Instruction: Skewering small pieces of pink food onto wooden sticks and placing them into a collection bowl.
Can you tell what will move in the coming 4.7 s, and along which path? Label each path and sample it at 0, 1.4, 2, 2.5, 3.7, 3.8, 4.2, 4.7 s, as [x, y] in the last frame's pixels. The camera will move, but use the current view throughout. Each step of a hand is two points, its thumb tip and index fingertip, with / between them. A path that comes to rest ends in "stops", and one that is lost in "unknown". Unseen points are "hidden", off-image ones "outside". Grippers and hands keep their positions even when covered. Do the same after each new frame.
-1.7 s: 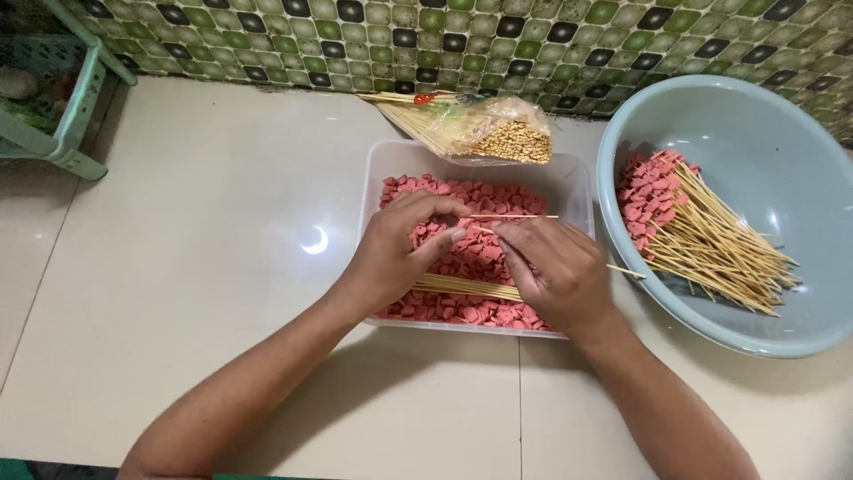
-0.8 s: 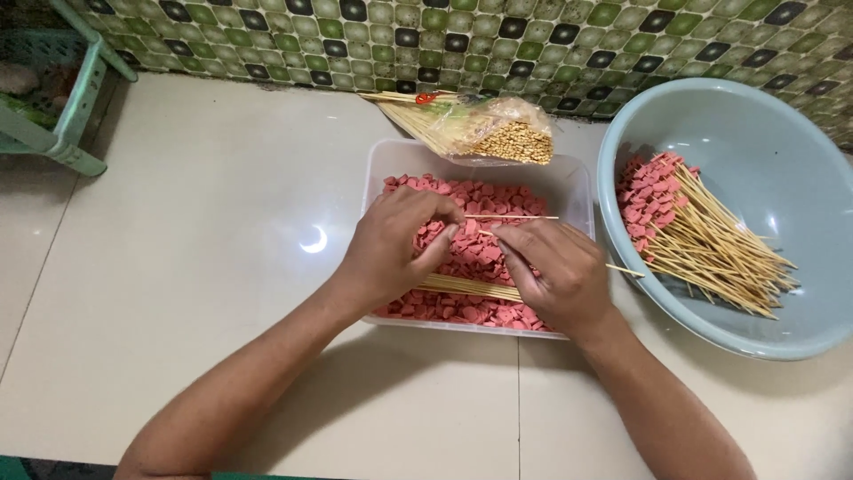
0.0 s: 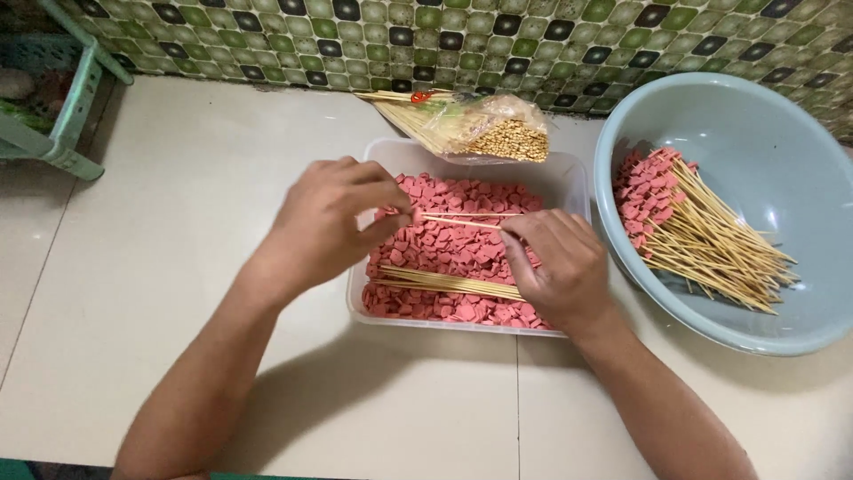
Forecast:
wooden skewer: [496, 227] [472, 218] stops
wooden skewer: hidden hidden hidden hidden [476, 248] [479, 237] [503, 237] [550, 259]
left hand: [402, 222]/[408, 213] [393, 210]/[396, 204] [407, 270]/[415, 272] [397, 253]/[401, 246] [397, 239]/[398, 233] [393, 234]/[391, 220] [418, 215]/[414, 201] [439, 256]/[443, 240]
right hand: [503, 236]/[500, 231] [494, 255]/[495, 226] [484, 261]/[475, 245] [481, 264]/[473, 250] [478, 254]/[474, 238] [489, 247]/[480, 231] [511, 251]/[504, 243] [540, 276]/[528, 249]

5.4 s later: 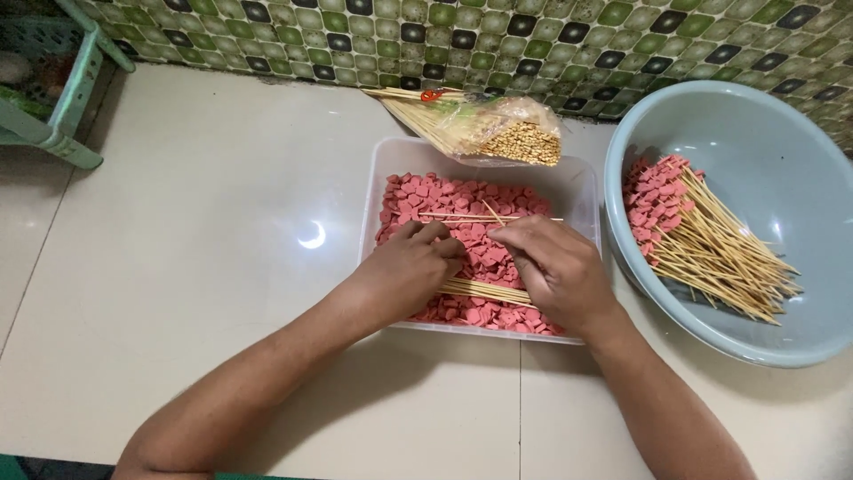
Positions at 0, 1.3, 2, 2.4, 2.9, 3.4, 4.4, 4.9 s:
wooden skewer: [530, 251] [537, 255] [537, 256] [536, 255] [536, 255] [519, 248] [479, 217] [484, 217]
left hand: [436, 277]/[454, 270] [463, 217]/[469, 194] [463, 217]/[470, 198] [465, 219]/[472, 203] [454, 213]/[469, 200] [446, 228]/[449, 221] [398, 207]/[401, 198] [407, 271]/[419, 267]
right hand: [511, 243]/[492, 238] [501, 254]/[479, 226] [498, 254]/[474, 226] [500, 253]/[477, 226] [499, 255]/[478, 225] [494, 262]/[473, 243] [505, 258]/[497, 233] [503, 245]/[496, 230]

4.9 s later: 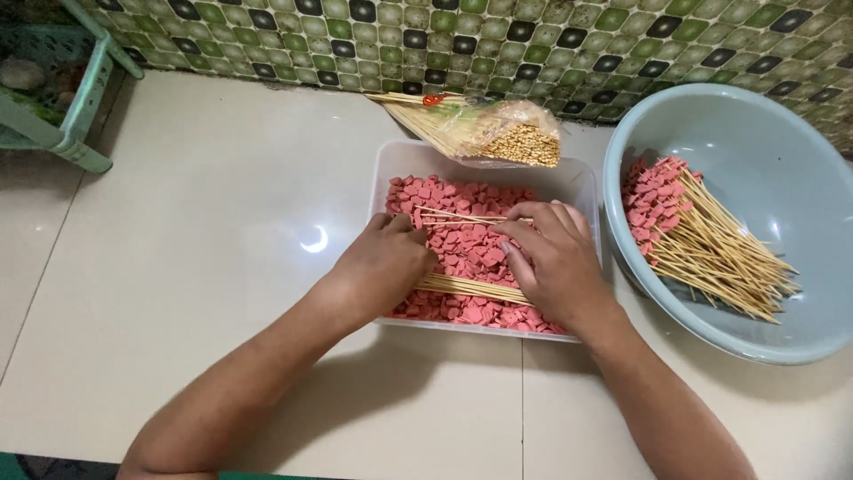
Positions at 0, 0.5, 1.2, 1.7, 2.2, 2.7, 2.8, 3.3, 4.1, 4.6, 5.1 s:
wooden skewer: hidden hidden [545, 249] [543, 242] [548, 246] [545, 242] [543, 241] [539, 240] [537, 241] [531, 238] [493, 223]
left hand: [409, 273]/[421, 269] [411, 269]/[423, 261] [468, 241]/[471, 232] [415, 247]/[427, 236] [418, 250]/[430, 245] [419, 258]/[425, 249] [423, 255]/[431, 249] [442, 208]/[452, 196] [446, 217]/[455, 204] [437, 228]/[442, 218] [402, 219]/[409, 210]
right hand: [503, 246]/[497, 231] [498, 250]/[490, 234] [496, 256]/[482, 237] [501, 244]/[482, 232] [506, 248]/[487, 229] [504, 245]/[486, 228] [504, 243]/[484, 226] [507, 236]/[489, 220] [506, 237]/[485, 220] [499, 236]/[483, 223] [519, 235]/[502, 230]

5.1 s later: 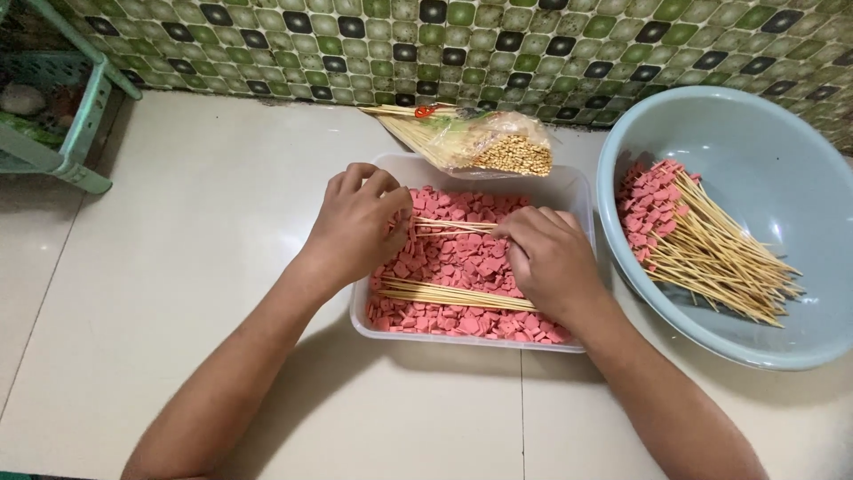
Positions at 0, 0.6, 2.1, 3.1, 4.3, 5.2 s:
wooden skewer: hidden hidden hidden [516, 251] [534, 252] [528, 247]
left hand: [397, 229]/[404, 219] [397, 229]/[401, 218] [421, 274]/[426, 272] [445, 245]/[449, 234] [411, 257]/[427, 248] [439, 206]/[439, 198]
right hand: [515, 243]/[498, 238] [501, 249]/[488, 237] [487, 252]/[478, 241] [482, 265]/[474, 257] [507, 251]/[481, 245] [506, 239]/[486, 227]

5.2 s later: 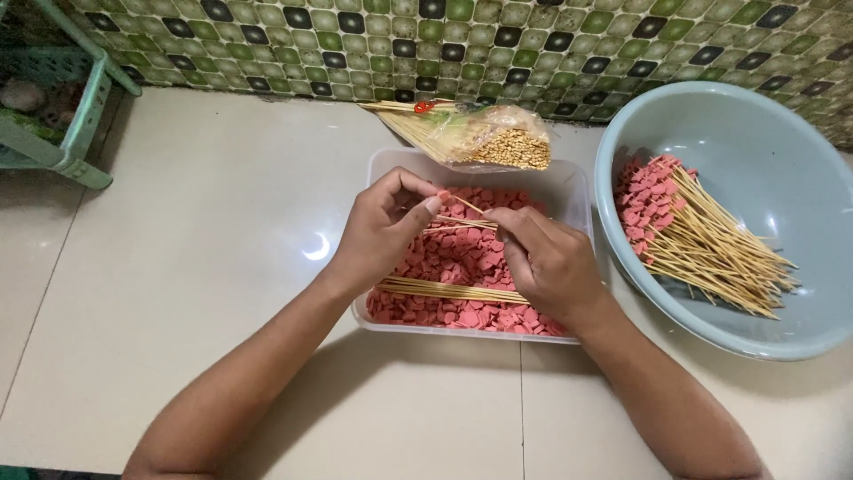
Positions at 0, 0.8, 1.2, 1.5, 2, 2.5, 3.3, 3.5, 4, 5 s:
wooden skewer: [528, 240] [529, 243] [528, 243] [526, 244] [500, 223] [482, 221] hidden hidden hidden hidden
small pink food piece: [443, 196] [450, 205] [452, 207] [452, 205] [421, 198] hidden hidden hidden hidden hidden
left hand: [440, 199]/[439, 192] [446, 210]/[444, 201] [447, 216]/[448, 207] [449, 210]/[449, 200] [417, 195]/[418, 193] [396, 222]/[397, 213] [403, 237]/[410, 228] [419, 262]/[429, 259] [413, 270]/[423, 271] [450, 253]/[451, 242]
right hand: [506, 233]/[486, 220] [504, 237]/[480, 225] [503, 236]/[479, 224] [503, 236]/[479, 223] [506, 233]/[492, 231] [497, 248]/[491, 229] [487, 255]/[483, 229] [487, 251]/[481, 235] [479, 261]/[476, 248] [485, 264]/[466, 255]

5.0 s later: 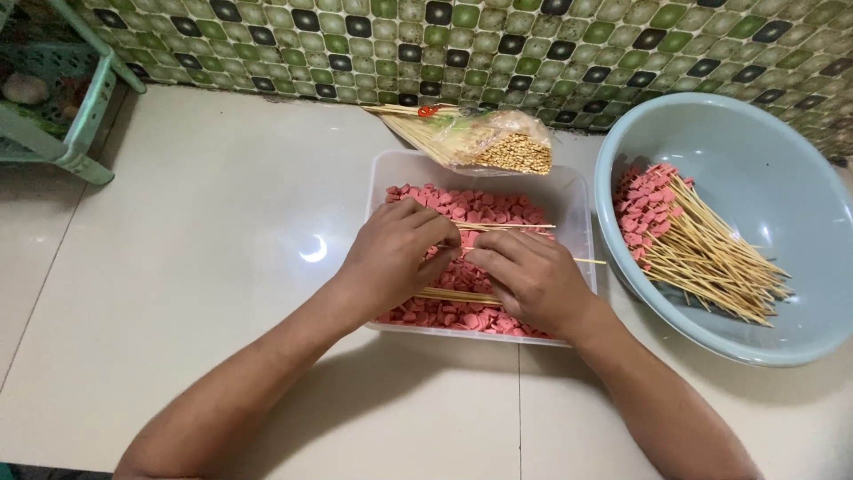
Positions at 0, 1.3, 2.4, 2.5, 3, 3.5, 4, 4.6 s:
wooden skewer: [526, 255] [533, 250] [534, 249] [532, 248] [522, 244] [523, 244] [524, 246] [481, 225]
left hand: [451, 256]/[452, 245] [405, 257]/[418, 250] [418, 257]/[428, 252] [419, 263]/[428, 260] [436, 208]/[440, 201] [445, 217]/[441, 203] [441, 214]/[448, 207] [394, 213]/[398, 210]
right hand: [485, 267]/[468, 258] [498, 252]/[478, 249] [502, 251]/[481, 248] [502, 251]/[480, 247] [502, 247]/[472, 232] [503, 245]/[471, 230] [503, 247]/[470, 236] [509, 243]/[492, 230]

